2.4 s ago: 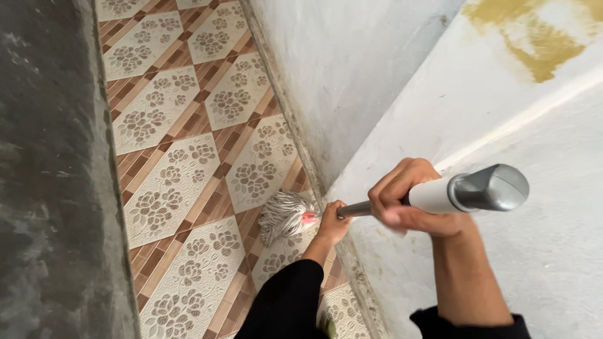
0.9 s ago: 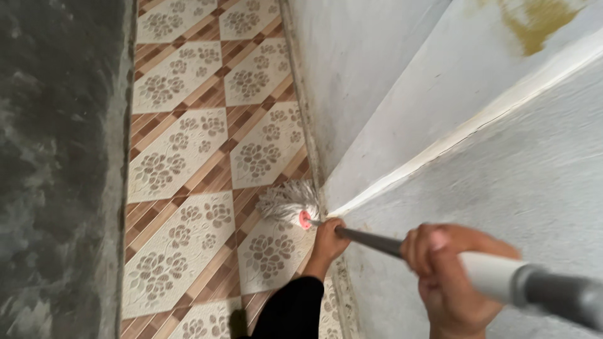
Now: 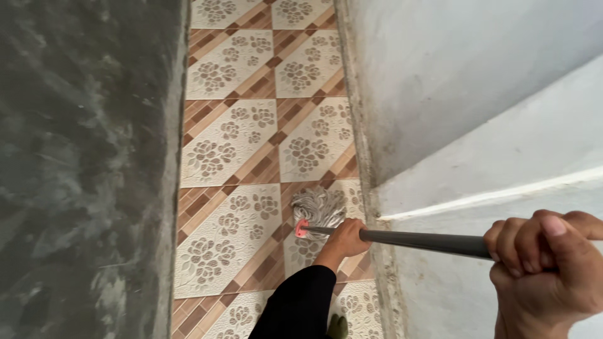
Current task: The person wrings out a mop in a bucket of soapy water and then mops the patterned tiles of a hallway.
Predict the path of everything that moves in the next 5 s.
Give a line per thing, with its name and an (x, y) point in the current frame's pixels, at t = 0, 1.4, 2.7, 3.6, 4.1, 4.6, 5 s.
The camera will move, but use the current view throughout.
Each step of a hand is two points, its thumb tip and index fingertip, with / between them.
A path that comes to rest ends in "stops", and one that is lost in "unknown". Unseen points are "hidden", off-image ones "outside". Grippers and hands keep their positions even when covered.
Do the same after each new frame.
string mop with gray handle: (371, 235) (224, 251) (224, 248) (322, 202) (381, 180) (393, 199) (383, 157)
left hand: (369, 238)/(364, 239) (238, 240)/(240, 241) (237, 240)/(237, 245) (325, 214)/(320, 215) (383, 193)/(377, 194) (393, 207)/(394, 197) (392, 168)/(379, 173)
right hand: (552, 217)/(552, 267) (296, 227)/(317, 234) (239, 210)/(263, 237) (402, 156)/(424, 182) (501, 146)/(520, 175) unknown

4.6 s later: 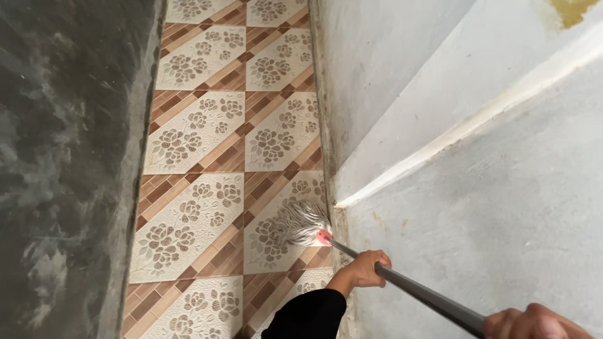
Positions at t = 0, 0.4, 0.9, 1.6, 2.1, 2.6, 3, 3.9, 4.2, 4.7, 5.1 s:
string mop with gray handle: (385, 273) (379, 256) (386, 216) (346, 234) (376, 259) (411, 223) (357, 218) (370, 264) (361, 263) (346, 261) (339, 263)
left hand: (385, 283)/(386, 269) (387, 245)/(372, 249) (382, 191)/(371, 205) (356, 227)/(341, 225) (374, 256)/(369, 257) (407, 202)/(395, 219) (360, 203)/(351, 198) (374, 271)/(368, 263) (362, 268)/(358, 259) (345, 260)/(338, 266) (337, 259)/(334, 259)

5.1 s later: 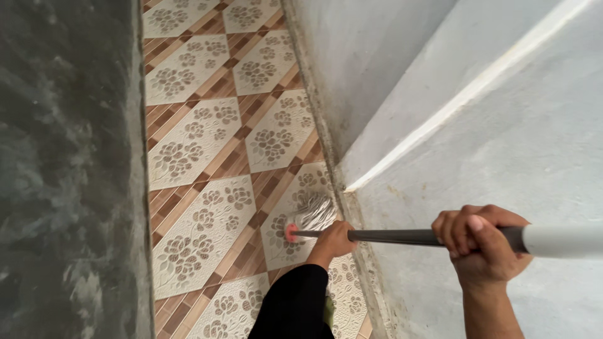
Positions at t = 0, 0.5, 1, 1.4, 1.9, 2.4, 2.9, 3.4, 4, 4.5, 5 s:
string mop with gray handle: (361, 235) (288, 255) (228, 286) (211, 285) (212, 291) (261, 289) (351, 268) (383, 270) (367, 246) (358, 218) (351, 217)
left hand: (355, 238)/(352, 240) (288, 257)/(284, 254) (243, 279)/(238, 279) (224, 268)/(226, 272) (230, 271)/(227, 276) (285, 282)/(279, 281) (358, 265)/(358, 262) (396, 277)/(393, 270) (385, 247)/(374, 241) (368, 222)/(362, 215) (355, 219)/(351, 217)
right hand: (475, 218)/(473, 247) (386, 241)/(387, 261) (290, 263)/(298, 282) (246, 249)/(265, 259) (230, 264)/(248, 265) (304, 283)/(329, 296) (480, 289)/(503, 292) (513, 277)/(517, 297) (454, 242)/(464, 298) (404, 195)/(409, 207) (382, 197)/(401, 232)

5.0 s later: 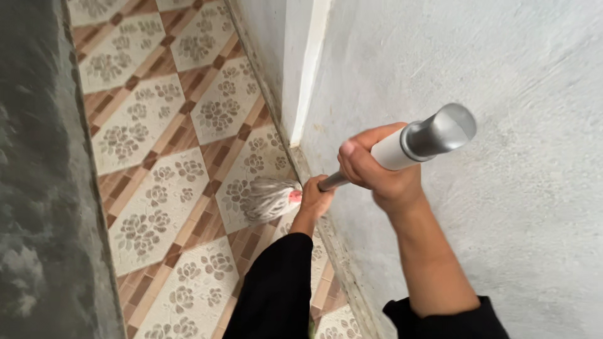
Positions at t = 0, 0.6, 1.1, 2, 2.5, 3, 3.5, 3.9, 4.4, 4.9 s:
string mop with gray handle: (329, 183) (344, 189) (333, 197) (326, 221) (239, 248) (203, 281) (182, 288) (179, 300) (176, 321) (205, 320)
left hand: (337, 187)/(333, 186) (348, 197)/(339, 198) (336, 196)/(333, 193) (328, 217)/(324, 217) (247, 237)/(244, 236) (215, 259)/(213, 259) (212, 269)/(202, 262) (199, 270)/(202, 275) (209, 292)/(204, 298) (244, 292)/(235, 289)
right hand: (348, 147)/(372, 180) (400, 113)/(398, 157) (397, 145)/(414, 172) (484, 163)/(481, 208) (338, 219)/(343, 236) (247, 261)/(263, 272) (205, 267)/(221, 278) (186, 295)/(207, 297) (145, 310)/(172, 319) outside

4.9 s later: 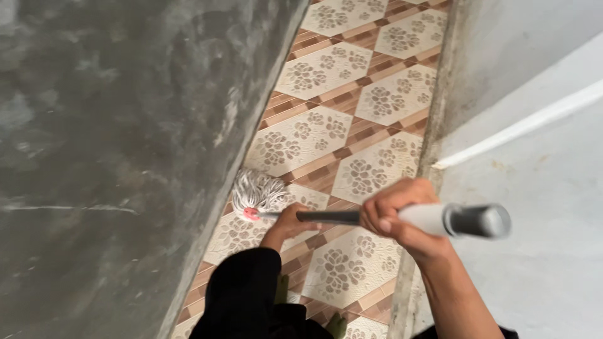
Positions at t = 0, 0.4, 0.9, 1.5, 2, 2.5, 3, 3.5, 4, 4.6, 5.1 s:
string mop with gray handle: (309, 217) (380, 233) (479, 261) (493, 256) (476, 261) (442, 235) (365, 203) (291, 199) (288, 208) (285, 222) (341, 246)
left hand: (318, 229)/(311, 224) (373, 235)/(368, 233) (464, 269)/(457, 266) (477, 260)/(458, 258) (455, 268)/(447, 264) (425, 241)/(418, 241) (363, 210)/(357, 209) (293, 202)/(290, 205) (290, 201)/(290, 211) (295, 228)/(287, 225) (342, 247)/(341, 237)
right hand: (387, 229)/(410, 232) (527, 299)/(557, 304) outside outside outside outside (522, 179)/(509, 213) (378, 182)/(382, 200) (367, 176)/(375, 192) (350, 194)/(361, 217) (473, 305)/(487, 309)

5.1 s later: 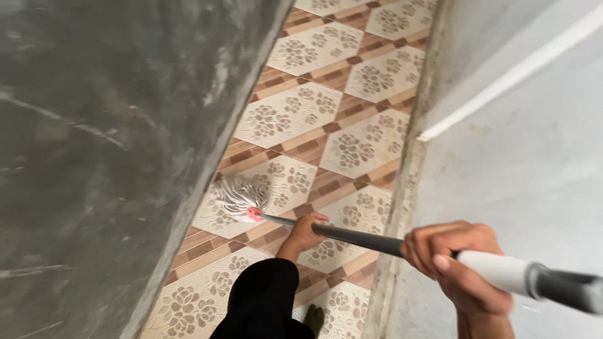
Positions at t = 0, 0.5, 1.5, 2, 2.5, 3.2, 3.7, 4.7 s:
string mop with gray handle: (325, 231) (429, 266) (470, 245) (462, 244) (457, 277) (452, 282) (397, 287) (230, 251)
left hand: (325, 237)/(325, 228) (416, 269)/(412, 268) (450, 253)/(439, 245) (435, 243)/(432, 233) (435, 276)/(423, 262) (426, 266)/(420, 263) (384, 271)/(378, 268) (249, 231)/(248, 231)
right hand: (449, 271)/(462, 279) outside outside/(601, 284) (595, 279)/(593, 316) outside outside outside (286, 306)/(307, 326)

